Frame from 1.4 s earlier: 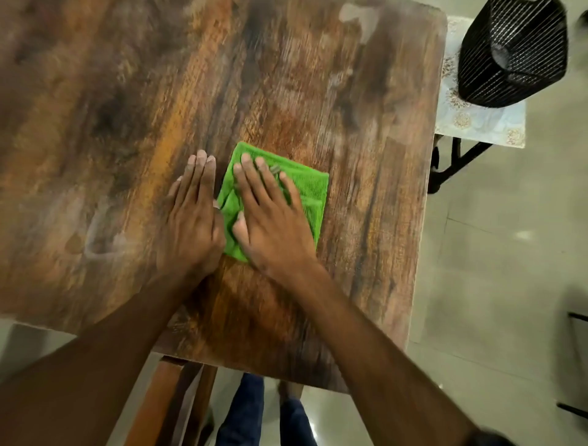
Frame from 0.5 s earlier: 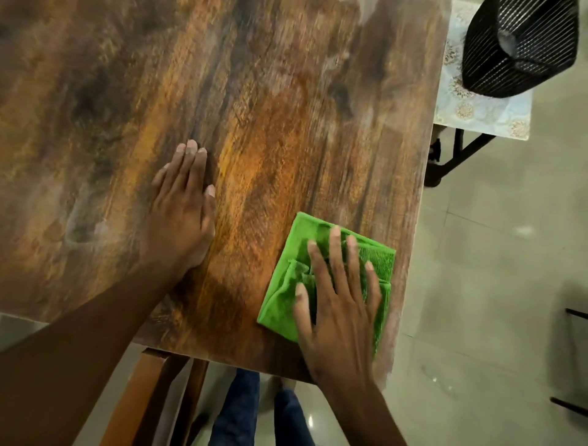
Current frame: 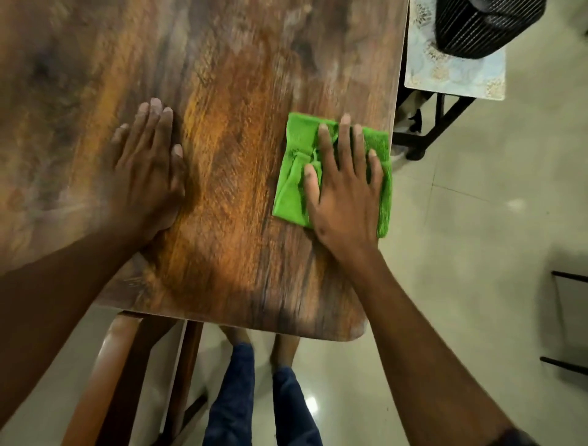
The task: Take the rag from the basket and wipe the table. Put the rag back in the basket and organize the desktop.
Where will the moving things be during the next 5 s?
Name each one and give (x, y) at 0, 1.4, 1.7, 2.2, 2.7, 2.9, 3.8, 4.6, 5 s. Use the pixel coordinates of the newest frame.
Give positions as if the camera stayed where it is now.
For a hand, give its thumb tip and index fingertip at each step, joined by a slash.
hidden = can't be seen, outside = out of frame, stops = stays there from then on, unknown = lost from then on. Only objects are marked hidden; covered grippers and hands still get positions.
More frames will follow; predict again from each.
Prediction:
green rag: (334, 175) (256, 55) (280, 83) outside (316, 205) (314, 210) (448, 205) outside outside
left hand: (173, 142)/(157, 104) (249, 180)/(228, 140) (251, 183)/(230, 144) (251, 180)/(230, 143) (247, 178)/(226, 137) (247, 176)/(226, 135) (446, 203)/(408, 167) outside outside
right hand: (311, 165)/(331, 124) (231, 57)/(237, 16) (254, 83)/(261, 38) outside (290, 200)/(300, 154) (289, 209)/(302, 160) (453, 233)/(431, 195) outside outside

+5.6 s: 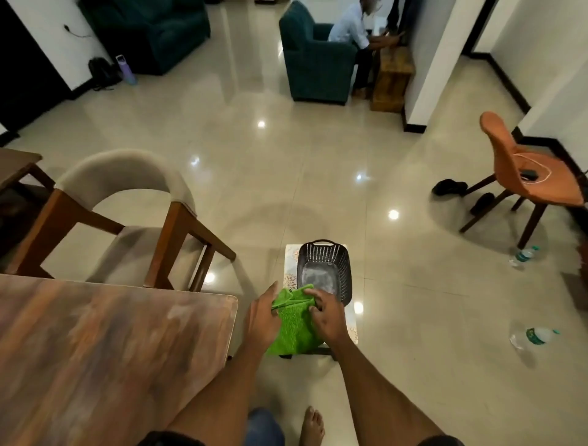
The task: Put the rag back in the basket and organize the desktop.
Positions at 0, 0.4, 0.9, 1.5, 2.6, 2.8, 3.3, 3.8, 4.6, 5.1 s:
green rag: (295, 320) (302, 295) (321, 265) (313, 289) stops
black plastic basket: (324, 271) (324, 271) (324, 271) (324, 271) (366, 276) (367, 281) (345, 274) (324, 277) (303, 288) (303, 288)
white floral placemat: (294, 271) (294, 271) (294, 271) (294, 271) (317, 285) (318, 285) (276, 241) (265, 231) (250, 208) (190, 242)
left hand: (272, 314)/(275, 282) (283, 290)/(285, 271) (314, 261)/(317, 253) (303, 266)/(290, 252) (297, 306)/(282, 311) (294, 306)/(283, 312) (266, 246)/(264, 252) (253, 241)/(252, 246) (212, 228)/(213, 226) (149, 307)/(149, 295)
right hand: (312, 310)/(305, 293) (323, 288)/(311, 268) (317, 257)/(320, 269) (348, 264)/(359, 252) (390, 288)/(393, 288) (391, 293)/(394, 293) (368, 285)/(369, 286) (344, 284)/(350, 283) (279, 179)/(289, 186) (226, 204)/(239, 209)

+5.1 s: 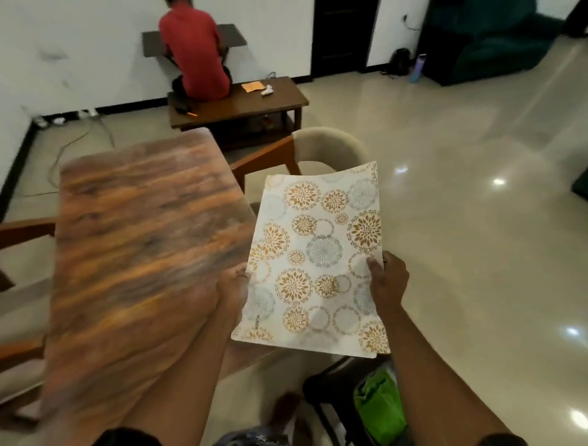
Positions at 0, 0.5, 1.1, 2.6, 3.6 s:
white floral placemat: (314, 259) (268, 246) (195, 229) (195, 216) (176, 208)
white floral placemat: hidden (116, 270) (78, 259) (105, 246) (94, 234)
left hand: (247, 276)/(256, 267) (54, 324)/(52, 312) (14, 290)/(14, 282) (131, 250)/(115, 238) (113, 215)/(89, 209)
right hand: (373, 257)/(380, 272) (303, 241)/(303, 243) (217, 208)/(223, 213) (193, 221)/(197, 208) (167, 191)/(178, 176)

